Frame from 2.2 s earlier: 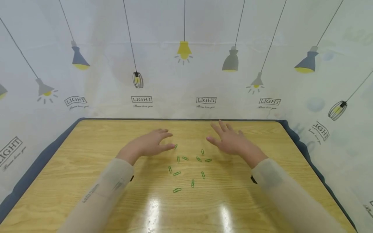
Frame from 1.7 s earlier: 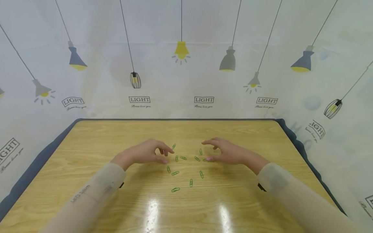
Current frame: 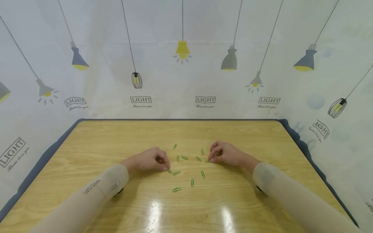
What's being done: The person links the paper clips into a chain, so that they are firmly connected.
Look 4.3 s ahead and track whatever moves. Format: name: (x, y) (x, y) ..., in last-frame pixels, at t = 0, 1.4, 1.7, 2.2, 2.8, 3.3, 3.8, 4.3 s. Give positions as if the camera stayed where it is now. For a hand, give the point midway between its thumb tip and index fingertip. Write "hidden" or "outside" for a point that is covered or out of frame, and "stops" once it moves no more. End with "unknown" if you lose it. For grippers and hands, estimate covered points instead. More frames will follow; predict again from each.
green paper clip: (170, 171) (180, 134) (182, 134) (186, 138) (187, 145) (187, 139) stops
green paper clip: (208, 161) (198, 131) (195, 134) (193, 136) (189, 140) stops
left hand: (170, 166) (179, 135) (180, 134) (184, 134) (186, 137) (187, 136) (191, 138) (191, 137)
right hand: (209, 158) (199, 130) (198, 132) (195, 135) stops

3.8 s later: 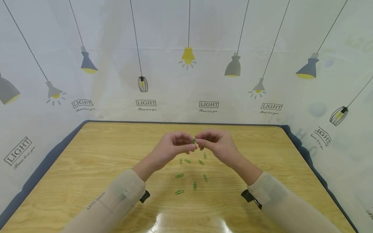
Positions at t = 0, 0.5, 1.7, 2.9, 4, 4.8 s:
green paper clip: (205, 178) (205, 178) (205, 177) (210, 136) (197, 137) (195, 137)
left hand: (194, 142) (195, 141) (186, 139) (188, 140) (192, 138) (192, 139)
right hand: (196, 139) (196, 140) (203, 173) (210, 137) (198, 137) (197, 137)

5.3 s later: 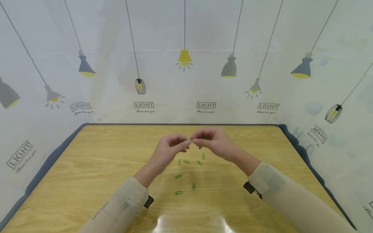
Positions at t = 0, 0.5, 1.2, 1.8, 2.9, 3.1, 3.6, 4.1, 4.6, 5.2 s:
green paper clip: (191, 140) (191, 143) (187, 143) (179, 137) (179, 140) (179, 140) (182, 143) (184, 144) stops
green paper clip: (203, 156) (203, 156) (203, 156) (203, 156) (204, 156) (206, 156) (205, 156) (203, 155) (198, 148) (194, 137)
left hand: (191, 141) (190, 142) (186, 141) (178, 136) (178, 138) (178, 139) (181, 142) (183, 143) stops
right hand: (193, 139) (192, 142) (201, 139) (203, 154) (203, 154) (205, 154) (205, 155) (204, 153) (198, 146) (193, 135)

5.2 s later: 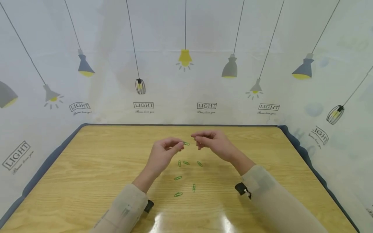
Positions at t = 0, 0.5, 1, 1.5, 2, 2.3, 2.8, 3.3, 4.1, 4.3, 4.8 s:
green paper clip: (195, 138) (185, 141) (187, 141) stops
right hand: (194, 136) (186, 139) (188, 139) (188, 139) (188, 141) (188, 142) (190, 140) (187, 141) (189, 143) (189, 143) (194, 142)

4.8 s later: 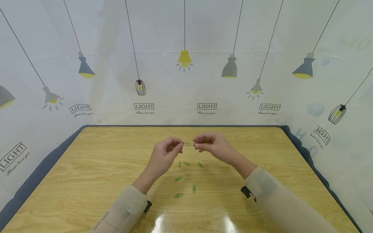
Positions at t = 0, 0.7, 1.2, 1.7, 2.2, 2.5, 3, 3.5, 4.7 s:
green paper clip: (200, 164) (200, 164) (200, 164) (200, 165) (200, 164) (201, 163) (203, 161) (201, 147) (190, 146)
right hand: (194, 143) (199, 152) (198, 160) (198, 162) (199, 161) (200, 161) (203, 159) (201, 144) (191, 142)

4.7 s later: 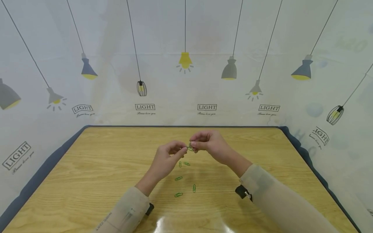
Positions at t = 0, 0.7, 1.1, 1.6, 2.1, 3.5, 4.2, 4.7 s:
green paper clip: hidden (185, 160) (186, 160) (182, 161) (179, 162) stops
green paper clip: (191, 145) (191, 142) (189, 143) (188, 142) (187, 142) (184, 143) stops
green paper clip: (194, 188) (194, 188) (194, 188) (194, 188) (194, 188) (194, 188) (195, 189) (197, 172)
right hand: (191, 142) (192, 139) (190, 140) (191, 141) (193, 147) (193, 182) (195, 184) (195, 170)

